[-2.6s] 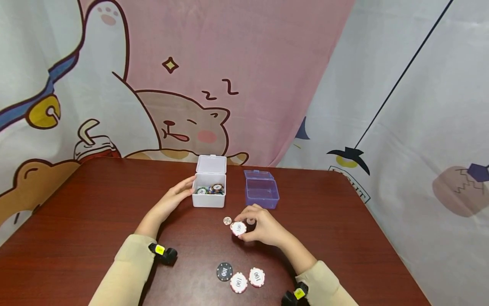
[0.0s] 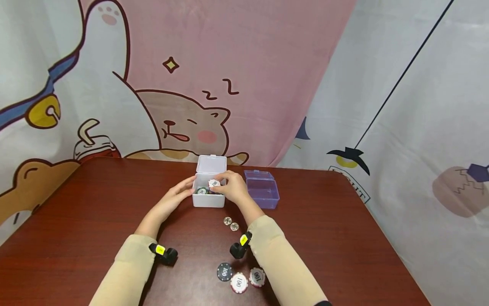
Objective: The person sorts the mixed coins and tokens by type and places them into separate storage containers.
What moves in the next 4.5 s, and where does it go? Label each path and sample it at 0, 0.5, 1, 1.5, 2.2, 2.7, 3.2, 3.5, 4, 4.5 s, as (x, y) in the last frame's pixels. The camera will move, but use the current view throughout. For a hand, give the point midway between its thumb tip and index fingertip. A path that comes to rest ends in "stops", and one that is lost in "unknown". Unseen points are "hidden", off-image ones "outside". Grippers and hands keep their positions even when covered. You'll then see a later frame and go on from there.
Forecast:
white poker chip: (214, 184) (202, 189) stops
black poker chip: (224, 271) (224, 271) (224, 271) (224, 271) (224, 271) (224, 271) (224, 271) (224, 271) (224, 269) (224, 258)
right hand: (217, 184) (217, 182) (220, 190) (220, 215) (223, 245) (226, 263) (226, 271) (227, 273) (228, 271) (228, 260)

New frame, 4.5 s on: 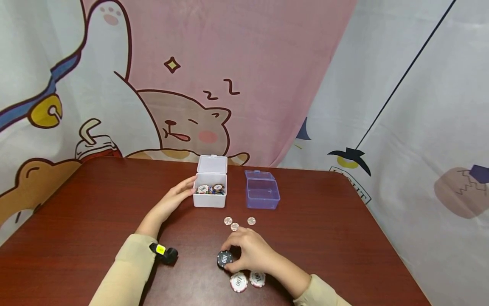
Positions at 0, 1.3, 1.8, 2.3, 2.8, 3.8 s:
black poker chip: (225, 258) (221, 203) (219, 185) (216, 182) (215, 183) hidden
right hand: (229, 261) (224, 205) (223, 186) (220, 182) (219, 184) (222, 189)

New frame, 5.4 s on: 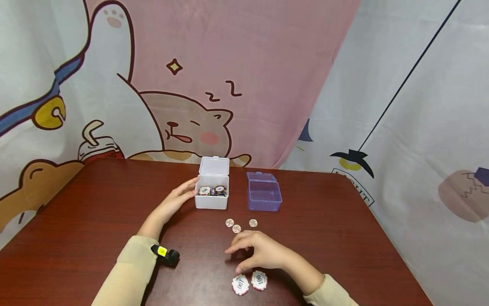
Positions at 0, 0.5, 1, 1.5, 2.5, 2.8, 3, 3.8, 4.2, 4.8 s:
white poker chip: (240, 285) (240, 285) (240, 285) (239, 282) (230, 237) (229, 223) (226, 217) (221, 188) (218, 184) (217, 184)
right hand: (236, 264) (242, 282) (243, 288) (244, 287) (234, 240) (232, 227) (230, 219) (225, 189) (222, 185) (221, 186)

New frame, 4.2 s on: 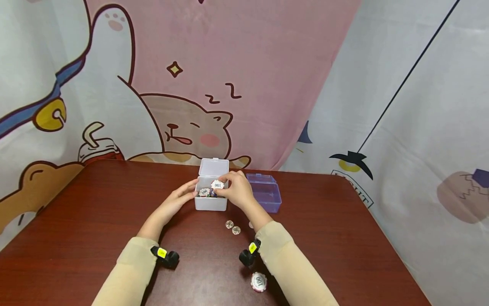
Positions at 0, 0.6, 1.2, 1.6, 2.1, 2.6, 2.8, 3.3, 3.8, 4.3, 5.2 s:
white poker chip: (218, 185) (217, 186) (204, 193) stops
right hand: (221, 187) (221, 187) (221, 186) (225, 195) (230, 215) (237, 237) (240, 246) (250, 265) (260, 280) (262, 286) (258, 282)

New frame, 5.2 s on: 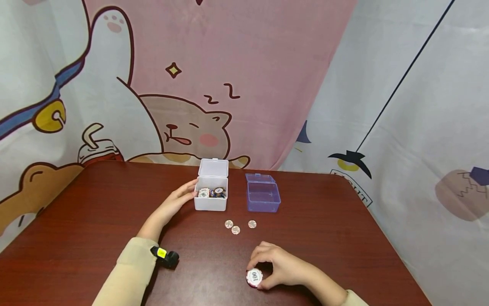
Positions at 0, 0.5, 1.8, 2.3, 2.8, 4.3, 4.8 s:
white poker chip: (254, 276) (243, 248) (222, 193) (219, 186) (218, 185) (215, 190) (215, 190)
right hand: (258, 281) (246, 251) (226, 194) (221, 186) (220, 185) (245, 176) (266, 177)

